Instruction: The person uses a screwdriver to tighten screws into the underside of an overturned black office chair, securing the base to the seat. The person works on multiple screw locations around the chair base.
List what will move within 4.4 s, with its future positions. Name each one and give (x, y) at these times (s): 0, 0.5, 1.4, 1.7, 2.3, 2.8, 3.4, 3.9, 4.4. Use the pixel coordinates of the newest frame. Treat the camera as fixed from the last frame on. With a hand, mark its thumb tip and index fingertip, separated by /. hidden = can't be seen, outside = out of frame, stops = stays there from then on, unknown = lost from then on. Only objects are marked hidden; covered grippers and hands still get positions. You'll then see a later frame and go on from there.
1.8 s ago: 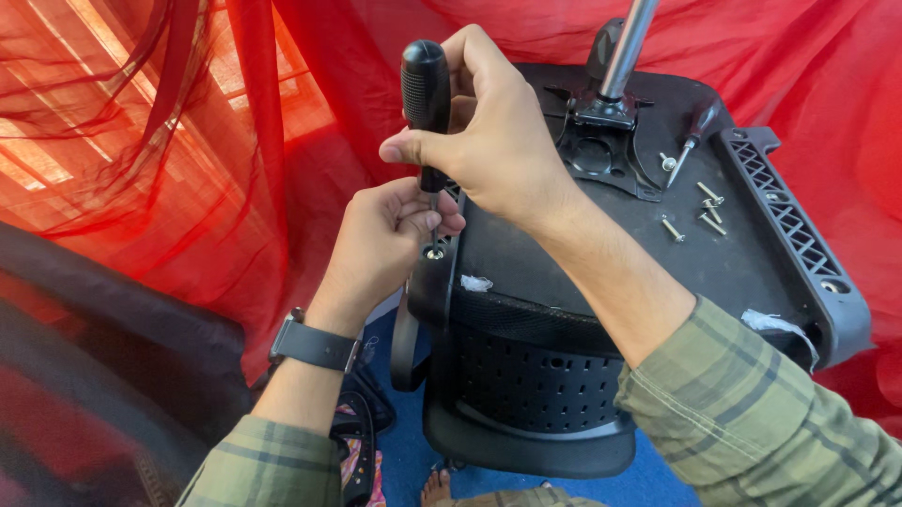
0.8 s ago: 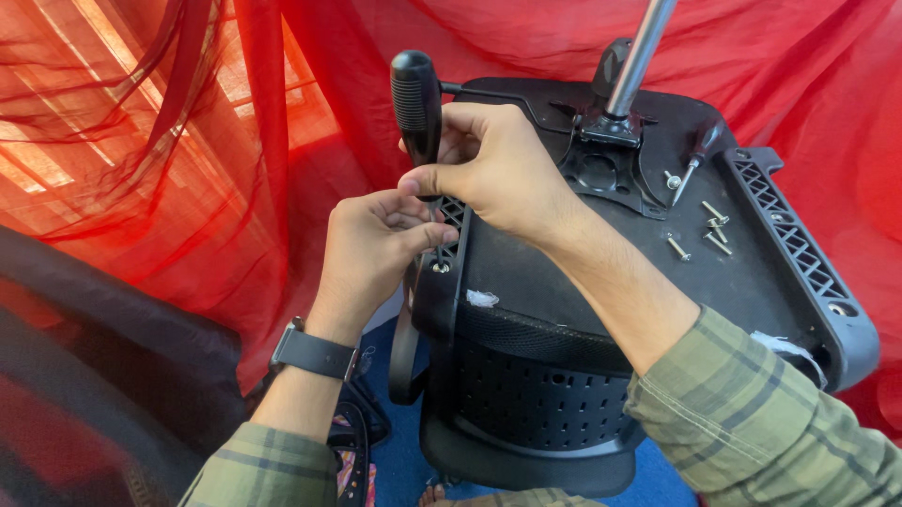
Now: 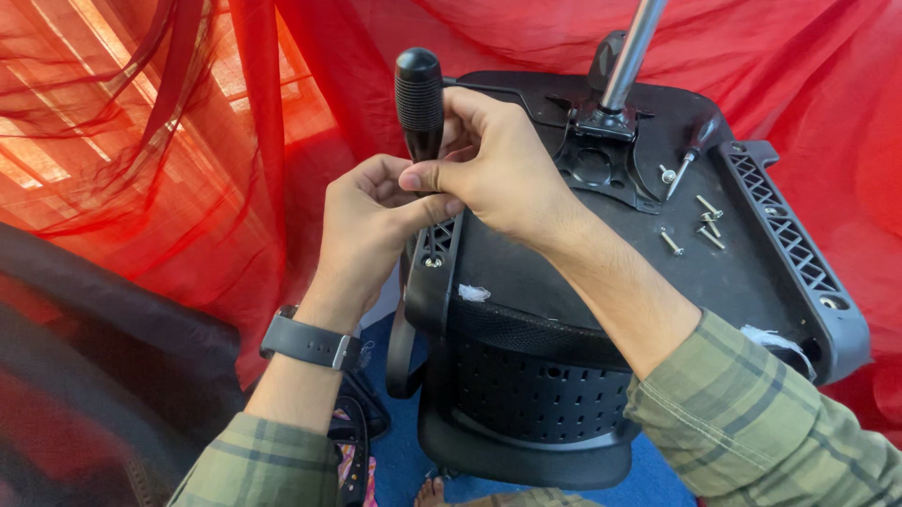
black ribbed-handle screwdriver: (423, 144) (424, 144) (431, 137) (416, 135) (426, 150) (429, 169) (426, 166) (440, 165) (435, 170)
left hand: (452, 196)/(435, 172) (445, 193)/(431, 173) (438, 237)/(430, 264) stops
right hand: (405, 176)/(408, 138) (394, 177)/(398, 132) (404, 141)/(424, 58) (398, 142)/(426, 111) (374, 123)/(414, 66) (388, 117)/(423, 68) (394, 108)/(435, 86) (400, 122)/(456, 80) (401, 123)/(450, 89)

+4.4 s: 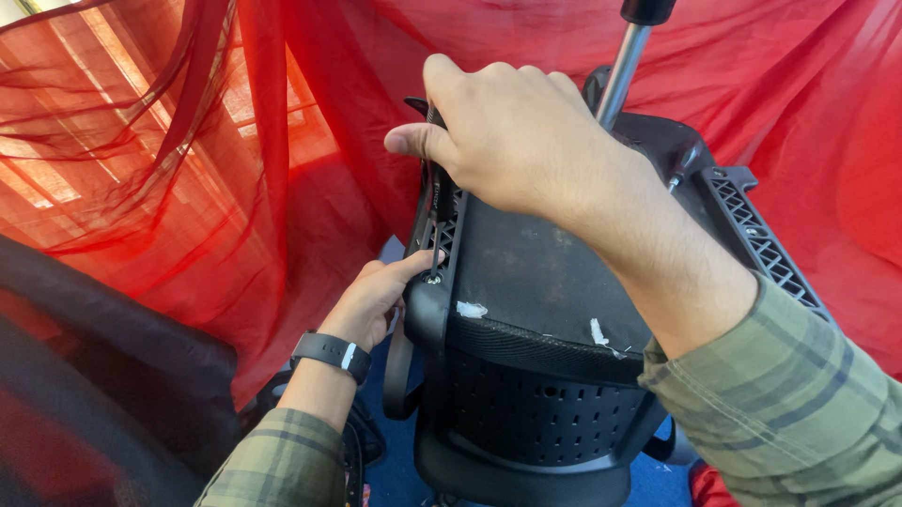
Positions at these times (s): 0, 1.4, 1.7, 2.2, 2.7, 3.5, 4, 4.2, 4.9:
right hand: (413, 146)/(458, 115) (433, 161)/(448, 140) (426, 166)/(443, 129) (425, 166)/(437, 135) (435, 183)/(424, 144) (416, 179)/(409, 148) (412, 160)/(417, 91) (433, 151)/(457, 143) (433, 165)/(436, 131)

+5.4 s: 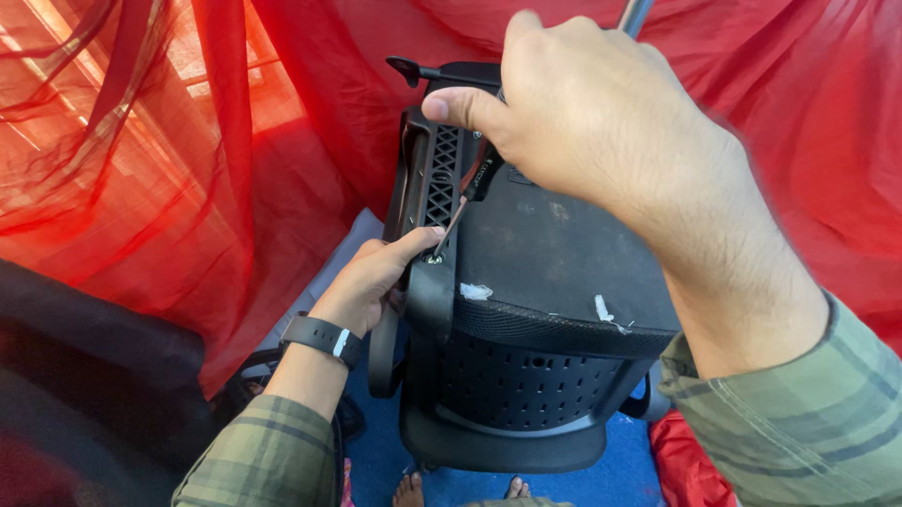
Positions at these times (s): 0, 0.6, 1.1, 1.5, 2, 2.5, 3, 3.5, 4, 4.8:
black ribbed-handle screwdriver: (482, 169) (455, 149) (458, 155) (460, 154) (474, 146) (466, 151) (455, 143) (474, 154) (471, 198) (473, 217)
silver screw with washer: (434, 259) (423, 255) (418, 252) (415, 253) (419, 254) (418, 252) (413, 243) (429, 237) (461, 235) (469, 256)
right hand: (449, 124)/(487, 86) (446, 145)/(437, 94) (435, 105)/(468, 62) (440, 101)/(481, 108) (451, 86)/(516, 60) (443, 104)/(481, 100) (413, 149)/(444, 96) (419, 99)/(465, 57) (430, 115)/(475, 65) (437, 131)/(461, 99)

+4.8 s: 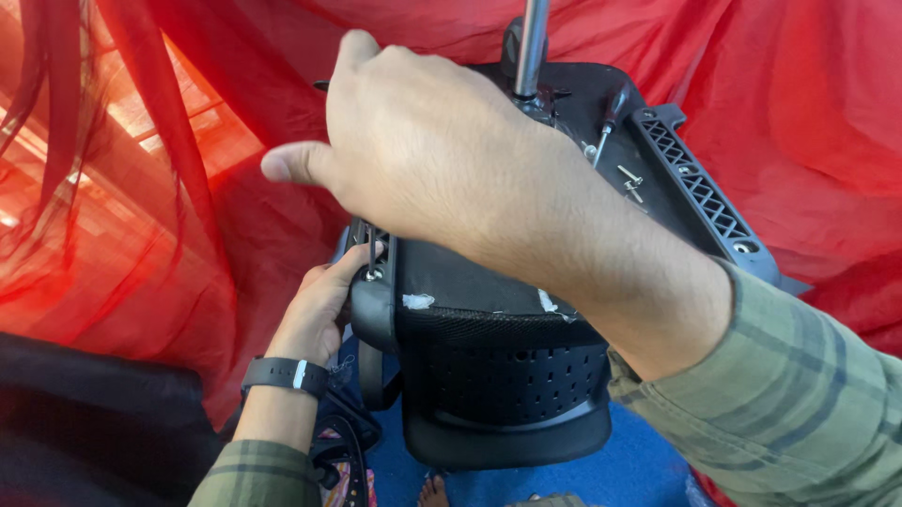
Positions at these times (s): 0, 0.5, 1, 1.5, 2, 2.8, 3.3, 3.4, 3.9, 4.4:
black ribbed-handle screwdriver: (372, 237) (355, 214) (320, 186) (377, 170) (323, 170) hidden hidden hidden hidden hidden
silver screw with washer: (374, 275) (365, 286) (328, 289) (360, 285) (322, 291) (382, 279) hidden hidden hidden hidden
left hand: (372, 246)/(379, 263) (376, 248)/(377, 272) (383, 250)/(389, 280) (385, 252)/(394, 281) (382, 247)/(385, 280) stops
right hand: (312, 162)/(338, 126) (291, 157)/(299, 126) (286, 173)/(285, 147) (323, 107)/(368, 56) (280, 146)/(263, 52) (369, 271)/(393, 262) (375, 279)/(395, 267) (384, 279)/(395, 265) (366, 285)/(389, 271) (361, 279)/(391, 262)

